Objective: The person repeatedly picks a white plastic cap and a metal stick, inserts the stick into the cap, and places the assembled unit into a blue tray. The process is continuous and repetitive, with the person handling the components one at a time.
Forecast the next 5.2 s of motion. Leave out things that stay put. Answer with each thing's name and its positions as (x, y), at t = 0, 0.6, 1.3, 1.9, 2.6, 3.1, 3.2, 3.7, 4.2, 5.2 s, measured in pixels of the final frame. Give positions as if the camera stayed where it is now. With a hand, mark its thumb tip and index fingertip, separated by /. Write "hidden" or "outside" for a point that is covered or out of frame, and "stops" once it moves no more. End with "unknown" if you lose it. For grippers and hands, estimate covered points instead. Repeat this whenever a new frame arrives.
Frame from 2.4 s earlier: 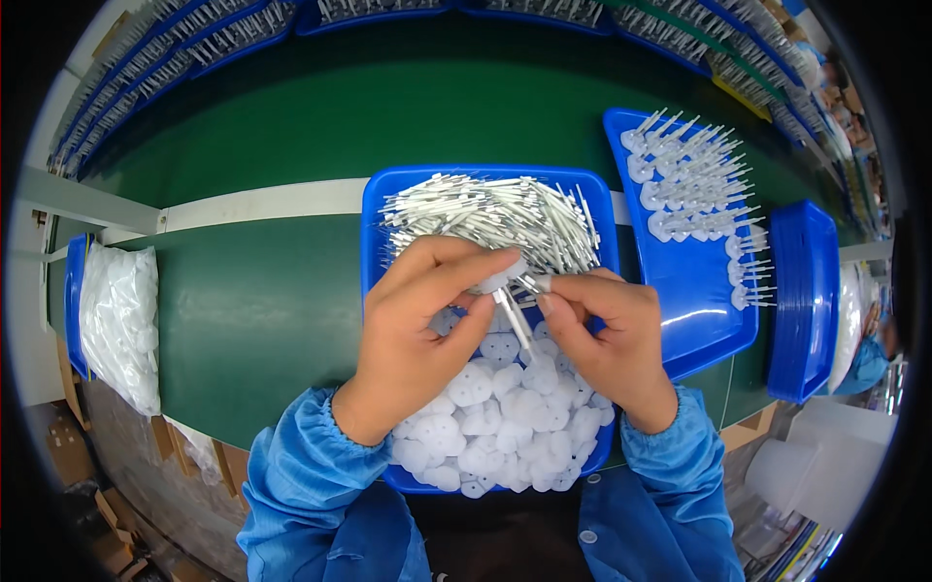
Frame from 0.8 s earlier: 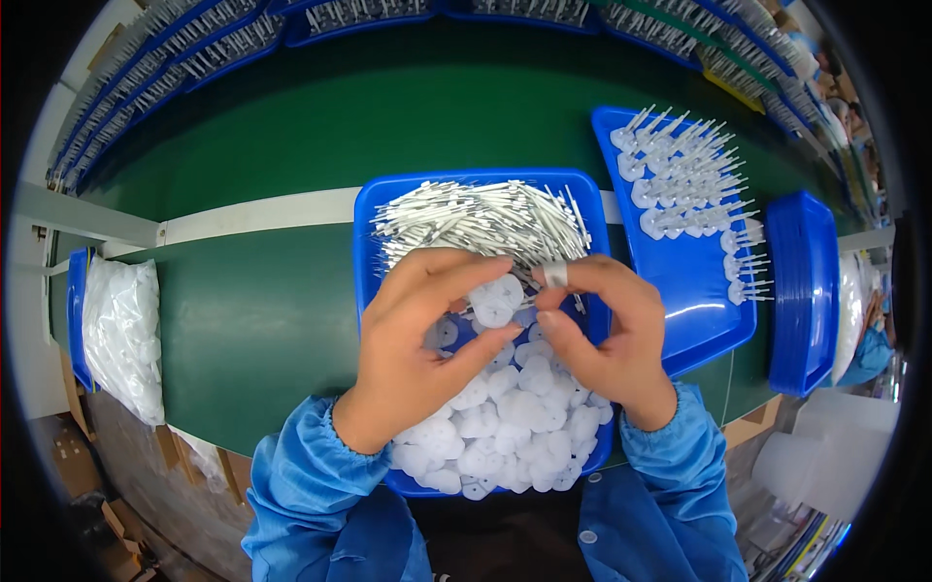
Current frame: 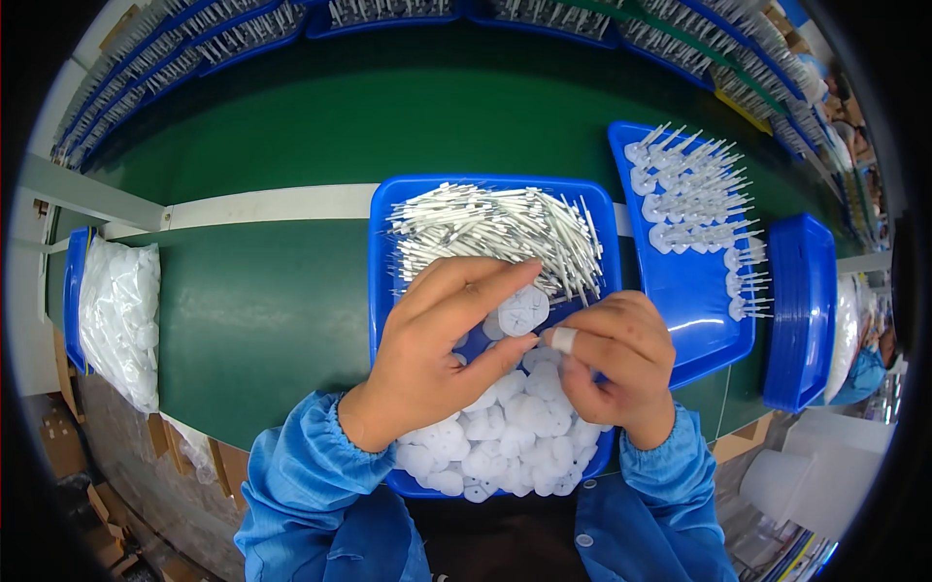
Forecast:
white plastic cap: (521, 310) (686, 304) (734, 332) (734, 343) stops
white plastic cap: hidden hidden hidden hidden (502, 318) (488, 289) (490, 282) (477, 272) (493, 284) (501, 296)
white metal-tipped stick: (662, 303) (708, 300) (751, 331) (749, 339) hidden hidden hidden hidden hidden hidden
white metal-tipped stick: hidden hidden hidden hidden hidden (568, 307) (556, 309) (538, 308) (519, 298) (561, 322)
left hand: (518, 343)/(536, 268) (497, 349)/(522, 295) (491, 327)/(505, 299) (487, 332)/(510, 306) (482, 328)/(509, 293) (489, 306)/(496, 274) (487, 302)/(499, 261) (475, 295)/(485, 240) (482, 308)/(502, 261) (507, 331)/(501, 261)
right hand: (570, 345)/(561, 324) (679, 326)/(692, 314) (723, 341)/(742, 336) (712, 356)/(732, 353) (587, 337)/(583, 328) (564, 317)/(567, 296) (549, 324)/(557, 303) (521, 313)/(536, 297) (511, 316)/(527, 308) (523, 316)/(534, 279)

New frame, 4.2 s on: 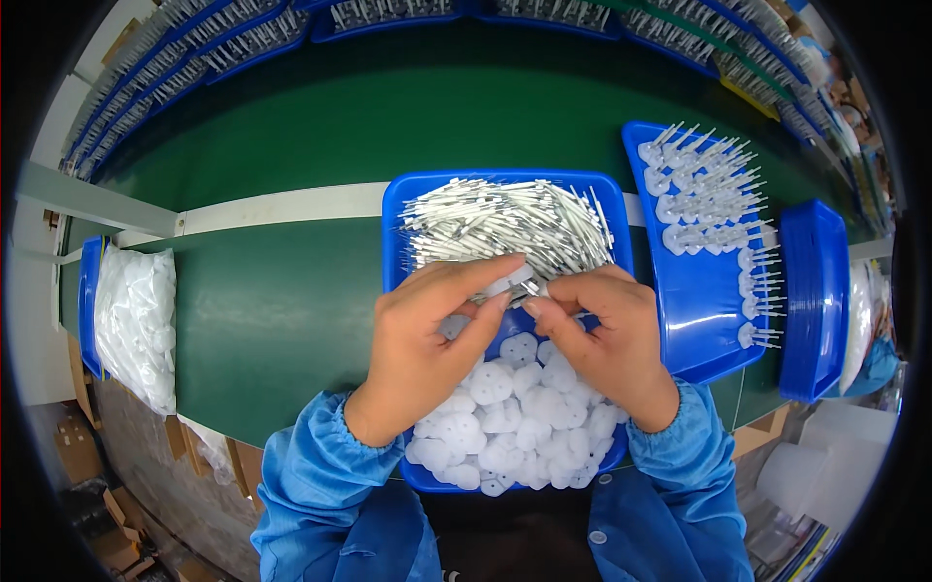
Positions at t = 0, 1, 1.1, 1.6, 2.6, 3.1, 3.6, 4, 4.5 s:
white plastic cap: (507, 279) (515, 291) (518, 300) (532, 313) (486, 279) (496, 272) (494, 272) (493, 269) (511, 284)
white metal-tipped stick: (533, 292) (574, 315) (571, 316) (551, 320) (507, 328) (525, 321) (520, 322) (525, 304) (527, 332)
white metal-tipped stick: hidden hidden hidden hidden hidden (583, 290) (556, 301) (560, 302) (531, 296)
left hand: (497, 304)/(515, 256) (521, 326)/(514, 257) (521, 327)/(519, 265) (522, 336)/(546, 284) (493, 293)/(500, 240) (490, 291)/(505, 243) (493, 294)/(503, 237) (490, 295)/(501, 241) (496, 302)/(520, 260)
right hand: (526, 310)/(541, 303) (537, 310)/(547, 274) (537, 325)/(551, 266) (551, 308)/(555, 283) (558, 316)/(555, 309) (544, 304)/(550, 280) (535, 304)/(552, 283) (531, 308)/(554, 291) (523, 314)/(534, 310)

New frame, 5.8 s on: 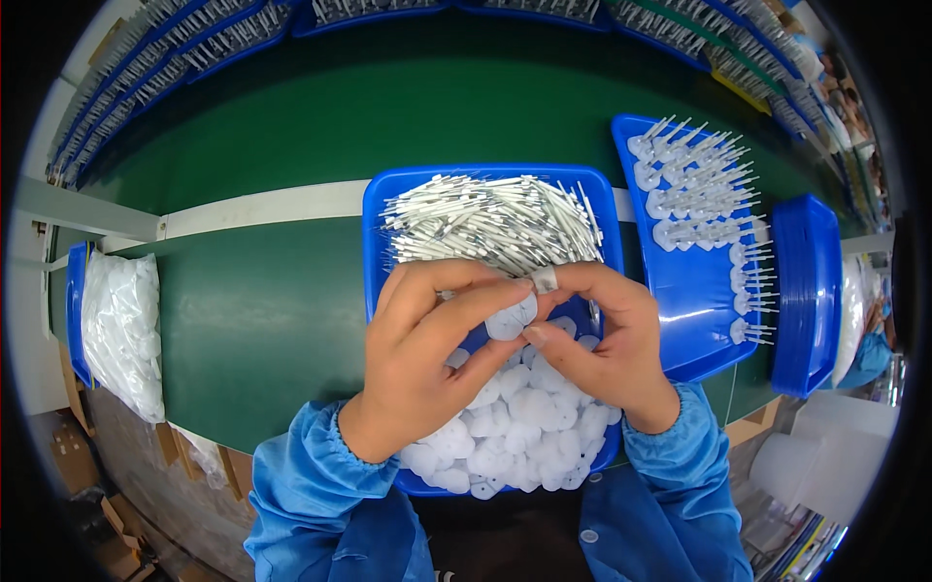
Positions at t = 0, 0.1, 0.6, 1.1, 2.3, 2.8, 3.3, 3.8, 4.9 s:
white plastic cap: (511, 316) (513, 319) (518, 320) (451, 288) (471, 265) (485, 276) (499, 288) (500, 288) (528, 315)
white metal-tipped stick: hidden hidden hidden (474, 335) (482, 325) (498, 326) (509, 331) (524, 332) hidden
white metal-tipped stick: hidden hidden hidden (496, 332) (501, 318) (508, 322) (517, 328) (529, 332) hidden
white metal-tipped stick: hidden hidden hidden (573, 303) (521, 286) (520, 287) (516, 289) (561, 318) hidden
left hand: (503, 334)/(513, 288) (503, 335)/(518, 293) (502, 336)/(522, 299) (451, 304)/(464, 247) (459, 296)/(479, 231) (462, 296)/(492, 250) (474, 311)/(502, 265) (491, 321)/(504, 255) (494, 329)/(532, 285)
right hand: (524, 338)/(538, 278) (518, 336)/(535, 282) (524, 333)/(534, 289) (566, 315)/(567, 307) (528, 307)/(534, 284) (515, 305)/(527, 293) (513, 299)/(526, 297) (516, 299)/(531, 299) (546, 308)/(540, 281)

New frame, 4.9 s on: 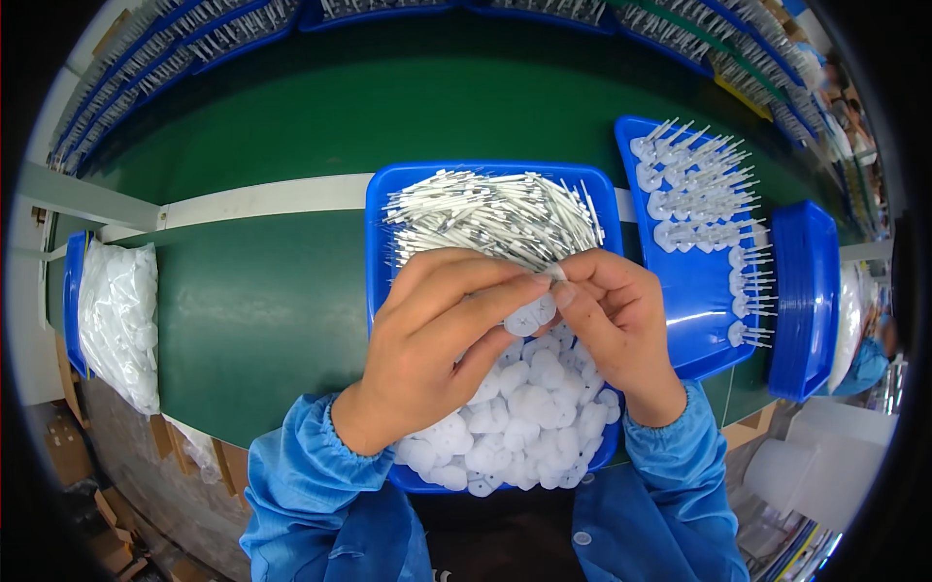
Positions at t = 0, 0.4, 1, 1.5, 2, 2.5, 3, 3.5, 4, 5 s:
white plastic cap: (530, 311) (532, 309) (621, 293) (714, 293) (722, 263) stops
white plastic cap: hidden hidden hidden hidden hidden hidden (511, 269) (492, 259) (496, 265) (521, 287)
white metal-tipped stick: hidden hidden hidden hidden hidden (571, 282) (597, 291) (548, 293) (552, 294) (561, 307)
left hand: (495, 326)/(534, 281) (485, 326)/(533, 260) (419, 312)/(448, 269) (425, 312)/(452, 278) (409, 329)/(432, 299) (491, 340)/(499, 318) (490, 299)/(512, 276) (488, 284)/(496, 227) (488, 286)/(512, 238) (517, 317)/(519, 246)
right hand: (547, 305)/(542, 278) (572, 333)/(568, 314) (637, 308)/(651, 304) (688, 316)/(703, 306) (705, 338)/(718, 325) (586, 294)/(591, 296) (608, 312)/(610, 289) (534, 294)/(546, 275) (528, 293)/(541, 281) (534, 300)/(547, 277)

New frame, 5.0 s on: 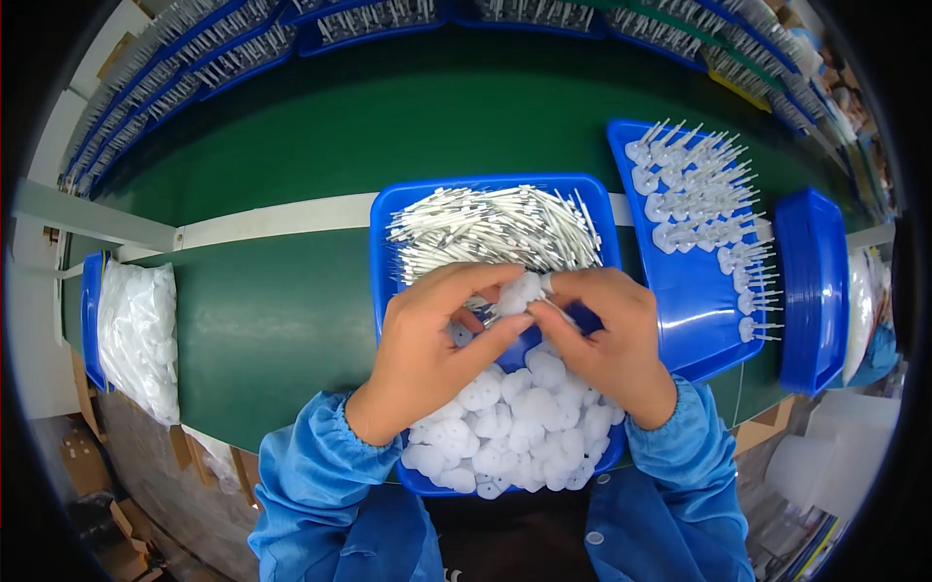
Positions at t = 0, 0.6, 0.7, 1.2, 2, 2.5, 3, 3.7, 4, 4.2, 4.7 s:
white plastic cap: (518, 294) (529, 312) (531, 313) (440, 240) (486, 266) (484, 264) (492, 271) (505, 290) (506, 292) (511, 294) (525, 314)
white metal-tipped stick: (559, 311) (517, 303) (510, 302) (474, 295) (507, 329) (518, 314) (517, 315) (526, 321) (528, 324) hidden hidden
white metal-tipped stick: hidden hidden hidden hidden (551, 298) (541, 297) (526, 282) (566, 317) (568, 319) (562, 314) hidden
left hand: (517, 323)/(515, 254) (519, 332)/(541, 284) (518, 332)/(536, 284) (439, 260)/(438, 205) (480, 286)/(490, 235) (484, 288)/(493, 235) (485, 292)/(503, 250) (495, 309)/(510, 267) (500, 318)/(509, 273) (520, 326)/(511, 267) (524, 341)/(530, 283)
right hand: (533, 306)/(544, 283) (542, 307)/(547, 279) (543, 315)/(551, 291) (517, 310)/(509, 302) (535, 304)/(539, 282) (532, 303)/(537, 278) (526, 296)/(535, 280) (521, 298)/(533, 296) (519, 302)/(531, 298) (529, 309)/(540, 293) (542, 326)/(550, 274)

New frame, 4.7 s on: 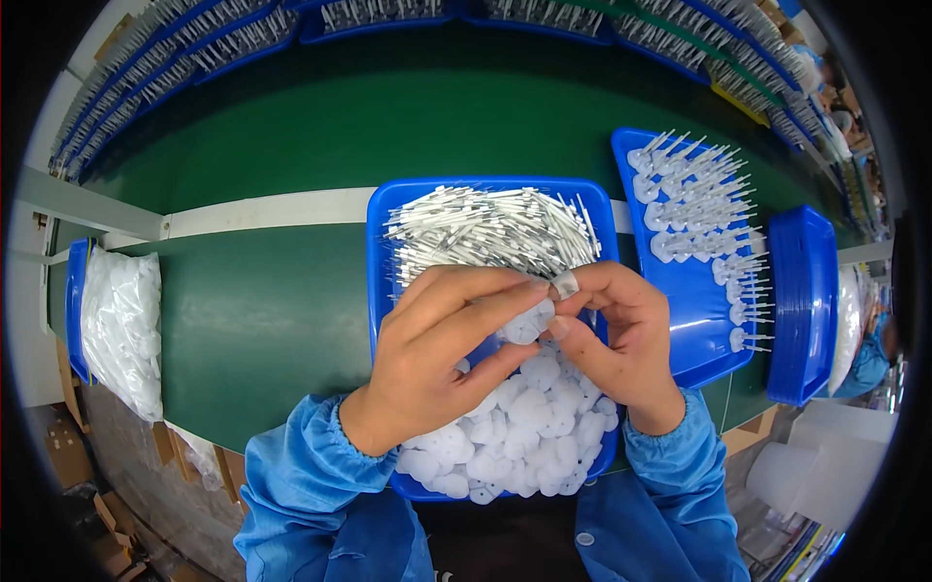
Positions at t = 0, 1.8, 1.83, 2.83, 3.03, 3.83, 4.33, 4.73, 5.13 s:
white plastic cap: (526, 320) (487, 272) (488, 271) (504, 287) (506, 297) (513, 292) (524, 310) (533, 323) (565, 332)
white metal-tipped stick: hidden (474, 330) (472, 330) (508, 334) (523, 346) (536, 339) hidden hidden hidden
white metal-tipped stick: hidden (505, 328) (501, 331) (516, 335) (529, 349) (542, 341) hidden hidden hidden
left hand: (523, 347)/(536, 290) (475, 302)/(496, 234) (473, 301)/(495, 235) (480, 310)/(511, 268) (485, 320)/(514, 275) (498, 327)/(515, 270) (501, 332)/(520, 279) (506, 343)/(542, 297) (507, 346)/(543, 281)
right hand: (541, 333)/(552, 281) (536, 313)/(541, 291) (537, 312)/(543, 291) (521, 315)/(539, 303) (515, 321)/(530, 311) (521, 307)/(536, 301) (538, 325)/(549, 274) (545, 329)/(551, 294) (584, 344)/(590, 316)

